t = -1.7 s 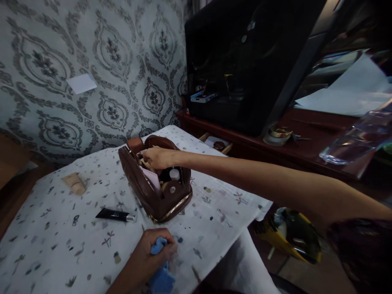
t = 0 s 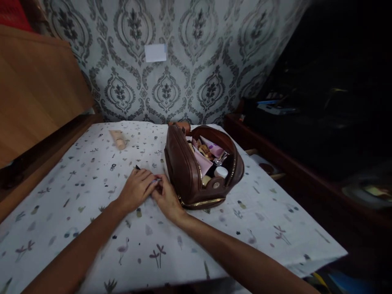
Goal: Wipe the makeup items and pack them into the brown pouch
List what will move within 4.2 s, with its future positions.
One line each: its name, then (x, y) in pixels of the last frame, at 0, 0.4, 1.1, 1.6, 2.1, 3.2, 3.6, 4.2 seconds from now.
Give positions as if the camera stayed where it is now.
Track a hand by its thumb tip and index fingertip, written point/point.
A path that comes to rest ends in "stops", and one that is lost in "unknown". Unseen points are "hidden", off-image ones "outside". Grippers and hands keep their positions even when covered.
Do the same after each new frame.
blue cloth: hidden (134, 188) (126, 178) (130, 180) (134, 182) (143, 187) (140, 187) (137, 180)
black makeup tube with silver cap: (153, 183) (143, 184) (140, 184) (128, 178) (145, 183) (152, 185) (149, 187) (147, 182)
left hand: (155, 180)/(154, 181) (140, 167)/(135, 177) (129, 159)/(125, 171) (157, 185)/(154, 183) (140, 171)/(136, 177) (151, 193)/(152, 186) (145, 194)/(147, 192) (134, 182)/(137, 181)
right hand: (150, 188)/(152, 177) (147, 189)/(151, 181) (146, 191)/(150, 190) (149, 185)/(153, 188) (150, 183)/(154, 187) (153, 183)/(157, 187) (150, 187)/(155, 187) (153, 181)/(160, 187)

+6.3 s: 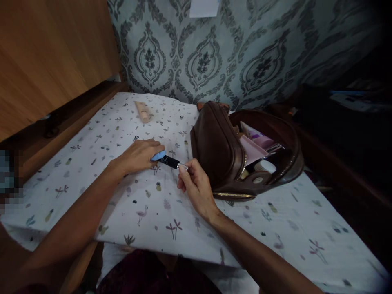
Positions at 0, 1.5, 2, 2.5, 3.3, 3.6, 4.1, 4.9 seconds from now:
blue cloth: (159, 156) (145, 176) (159, 183) (157, 178) (165, 180) (167, 183) (163, 184) (159, 176)
black makeup tube with silver cap: (170, 162) (190, 167) (175, 200) (174, 187) (295, 128) (256, 154) (245, 138) (245, 138)
left hand: (155, 158)/(157, 158) (167, 168)/(166, 164) (186, 155)/(168, 169) (175, 139)/(165, 159) (188, 155)/(173, 167) (192, 160)/(174, 172) (187, 162)/(172, 173) (177, 151)/(166, 162)
right hand: (179, 166)/(183, 175) (186, 163)/(183, 168) (160, 191)/(172, 189) (163, 209)/(167, 186) (278, 132)/(288, 113) (253, 127)/(251, 116) (253, 126)/(247, 124) (303, 116)/(292, 136)

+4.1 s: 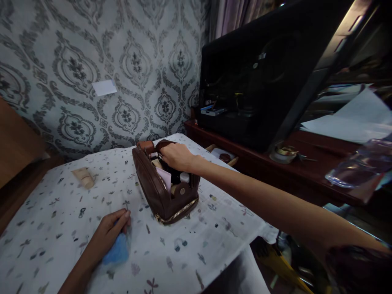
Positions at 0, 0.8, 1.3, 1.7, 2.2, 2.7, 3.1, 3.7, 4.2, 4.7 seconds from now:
blue cloth: (117, 250) (113, 242) (96, 225) (89, 204) (96, 223) (105, 257) (89, 244) (96, 215) (89, 214) (99, 221)
beige makeup tube: (84, 177) (84, 177) (84, 177) (82, 178) (95, 190) (109, 205) (105, 210) (112, 222) (111, 221) (118, 217)
left hand: (131, 211)/(127, 228) (121, 205)/(118, 221) (94, 197)/(97, 204) (92, 180)/(81, 183) (102, 196)/(102, 192) (108, 246)/(108, 229) (89, 249)/(98, 228) (100, 216)/(103, 213) (91, 218)/(98, 207) (104, 221)/(105, 206)
right hand: (164, 156)/(163, 155) (158, 157)/(165, 165) (115, 232)/(111, 230) (118, 229)/(112, 229) (123, 214)/(119, 209) (113, 228)/(115, 213) (115, 224)/(116, 213) (122, 229)/(121, 214) (119, 227)/(117, 218) (119, 220)/(123, 217)

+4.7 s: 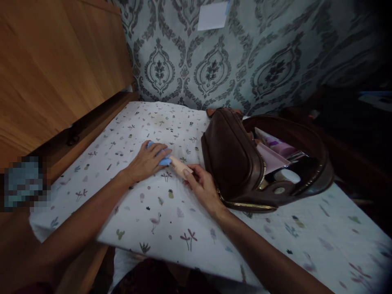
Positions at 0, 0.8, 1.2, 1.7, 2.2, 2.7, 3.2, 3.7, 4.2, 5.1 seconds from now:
blue cloth: (163, 160) (153, 147) (183, 176) (153, 161) (164, 170) (173, 169) (157, 171) (156, 172) (156, 168) (154, 185)
beige makeup tube: (178, 167) (168, 170) (153, 165) (172, 166) (188, 165) (183, 187) (185, 202) (178, 200) (180, 198) (187, 173)
left hand: (167, 162)/(171, 151) (157, 147)/(156, 146) (183, 182)/(190, 167) (158, 161)/(157, 159) (175, 178)/(167, 178) (179, 172)/(182, 152) (168, 161)/(168, 169) (167, 157)/(167, 168) (165, 161)/(165, 164) (169, 187)/(172, 182)
right hand: (183, 170)/(182, 169) (180, 173)/(180, 167) (183, 170)/(183, 172) (185, 166)/(183, 170) (187, 166)/(184, 162) (182, 168)/(173, 172) (174, 204)/(167, 189) (167, 195)/(166, 188) (174, 188)/(168, 184) (196, 164)/(191, 157)

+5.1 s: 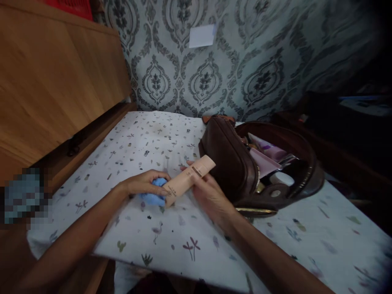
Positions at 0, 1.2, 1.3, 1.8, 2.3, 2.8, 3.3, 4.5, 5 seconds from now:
blue cloth: (155, 193) (136, 174) (136, 174) (136, 174) (139, 165) (157, 174) stops
beige makeup tube: (186, 180) (169, 173) (169, 173) (168, 173) (169, 175) (175, 172) (176, 174) (175, 175) (172, 177)
left hand: (170, 195)/(173, 189) (150, 172)/(151, 169) (149, 171)/(150, 169) (148, 172)/(150, 169) (148, 159)/(147, 158) (167, 180)/(169, 167) (166, 182)/(168, 169) (166, 181)/(167, 168) (165, 178)/(165, 168)
right hand: (194, 171)/(189, 164) (190, 168)/(188, 162) (189, 169)/(190, 161) (185, 171)/(189, 165) (185, 174)/(189, 170) (187, 174)/(191, 163) (195, 168)/(193, 168) (191, 171)/(191, 173) (187, 173)/(191, 180)

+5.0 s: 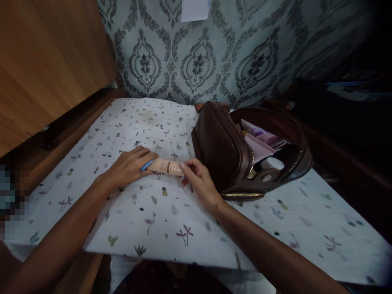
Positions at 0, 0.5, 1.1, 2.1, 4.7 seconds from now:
blue cloth: (147, 165) (146, 164) (175, 167) (143, 158) (182, 191)
beige makeup tube: (164, 167) (164, 166) (140, 163) (161, 168) (174, 148)
left hand: (156, 169)/(157, 158) (156, 167)/(156, 157) (179, 174)/(178, 161) (150, 150)/(148, 156) (188, 164)/(187, 167)
right hand: (179, 162)/(183, 169) (174, 167)/(182, 168) (168, 174)/(175, 169) (167, 177)/(173, 166) (181, 166)/(177, 163)

